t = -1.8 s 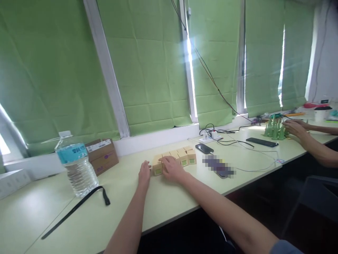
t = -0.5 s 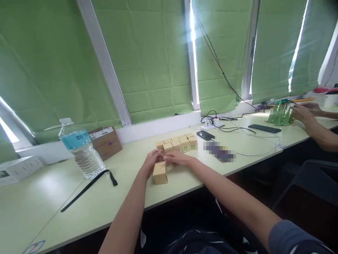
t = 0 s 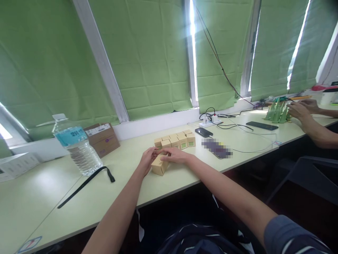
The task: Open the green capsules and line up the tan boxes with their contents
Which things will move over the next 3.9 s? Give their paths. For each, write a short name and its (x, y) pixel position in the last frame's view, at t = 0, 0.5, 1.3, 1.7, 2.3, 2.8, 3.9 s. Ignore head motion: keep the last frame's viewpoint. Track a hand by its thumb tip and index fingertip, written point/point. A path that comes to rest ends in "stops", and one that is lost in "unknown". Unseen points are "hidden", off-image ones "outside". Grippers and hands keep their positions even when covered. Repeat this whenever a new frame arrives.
small tan box: (160, 165) (163, 152) (167, 154) (166, 155) (165, 155) (163, 159) (164, 157)
left hand: (156, 147)/(158, 150) (156, 147)/(159, 149) (162, 151)/(163, 150) (161, 151)/(163, 151) (153, 146)/(156, 148) (145, 143)/(151, 148) (159, 149)/(159, 147)
right hand: (160, 161)/(157, 155) (163, 151)/(166, 149) (164, 150)/(163, 152) (163, 151)/(164, 153) (163, 150)/(163, 151) (162, 156)/(161, 152) (165, 147)/(164, 143)

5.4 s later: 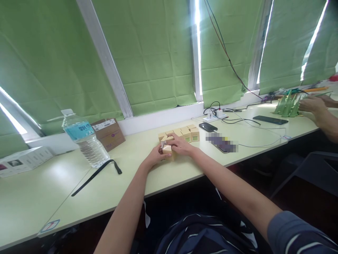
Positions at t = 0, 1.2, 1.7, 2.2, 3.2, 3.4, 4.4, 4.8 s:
green capsule: hidden hidden hidden (180, 138) (177, 154) (176, 155) (177, 151) (178, 151)
left hand: (171, 155)/(169, 144) (172, 155)/(170, 145) (172, 155)/(170, 145) (172, 154)/(169, 146) (163, 143)/(165, 141) stops
right hand: (172, 146)/(165, 147) (174, 146)/(168, 148) (173, 144)/(170, 146) (183, 131)/(181, 132) (170, 150)/(166, 150) (170, 153)/(172, 157) (171, 141)/(172, 145) (172, 141)/(172, 145)

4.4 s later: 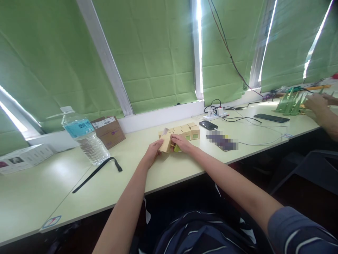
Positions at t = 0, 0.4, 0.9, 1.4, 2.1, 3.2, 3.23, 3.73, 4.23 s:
small tan box: (165, 143) (166, 143) (164, 145) (164, 145) (147, 137) (134, 138) stops
clear plastic capsule cover: hidden hidden hidden hidden (169, 140) (164, 147) (164, 146) (161, 152) (167, 147)
left hand: (163, 140)/(166, 143) (163, 140)/(167, 145) (161, 139)/(166, 141) (162, 139)/(167, 141) (143, 137)/(145, 140) (135, 141)/(129, 134) (133, 142)/(127, 135) (156, 138)/(159, 138) (167, 148)/(165, 145)
right hand: (171, 139)/(172, 143) (171, 139)/(172, 143) (170, 147)/(169, 149) (165, 147)/(166, 145) (169, 139)/(173, 143) (164, 147)/(169, 150) (164, 148)/(169, 150) (163, 155)/(166, 153) (169, 152)/(163, 146)

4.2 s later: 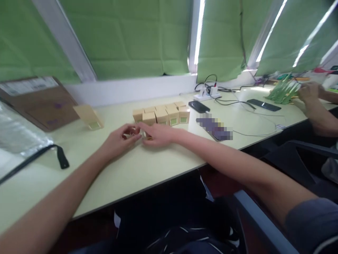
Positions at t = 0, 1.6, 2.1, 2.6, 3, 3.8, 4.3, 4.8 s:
green capsule: hidden hidden hidden (156, 138) (151, 131) (149, 130) (148, 132) (174, 126)
clear plastic capsule cover: (142, 134) (136, 132) (134, 133) (132, 134) (129, 127) (125, 127) (128, 133) (137, 135)
right hand: (144, 142)/(137, 133) (150, 137)/(153, 142) unknown

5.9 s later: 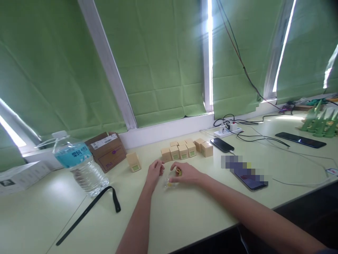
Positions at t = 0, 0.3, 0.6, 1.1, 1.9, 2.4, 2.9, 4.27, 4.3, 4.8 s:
green capsule: (178, 171) (183, 167) (186, 162) (181, 167) (183, 174) (175, 167) (174, 170) (177, 170) stops
clear plastic capsule cover: (168, 183) (175, 166) (176, 165) (173, 165) hidden hidden hidden hidden hidden hidden
left hand: (162, 161)/(165, 165) (172, 163)/(174, 163) (173, 168)/(174, 163) (170, 163)/(171, 160) (187, 180)/(186, 165) (180, 170)/(175, 163) (180, 171)/(177, 165) (178, 170)/(179, 168) stops
right hand: (171, 181)/(172, 171) (175, 172)/(176, 163) (183, 166)/(180, 158) (180, 166)/(179, 170) (179, 160)/(175, 162) (179, 162)/(178, 169) (177, 168)/(179, 172) (178, 164)/(178, 172) (178, 164)/(178, 173) (177, 167)/(177, 173)

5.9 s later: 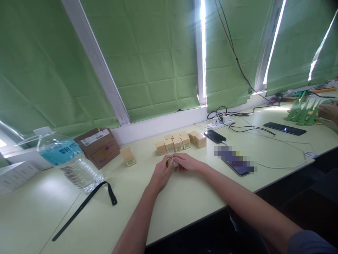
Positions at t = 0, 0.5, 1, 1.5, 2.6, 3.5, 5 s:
left hand: (173, 160)/(174, 159) (166, 157)/(167, 157) (174, 161)/(172, 159) (175, 164)/(172, 161) (174, 167)/(170, 165) (172, 163)/(174, 158) (172, 164)/(172, 158)
right hand: (173, 158)/(171, 164) (178, 156)/(174, 158) (172, 165)/(173, 162) (173, 163)/(172, 161) (172, 167)/(174, 162) stops

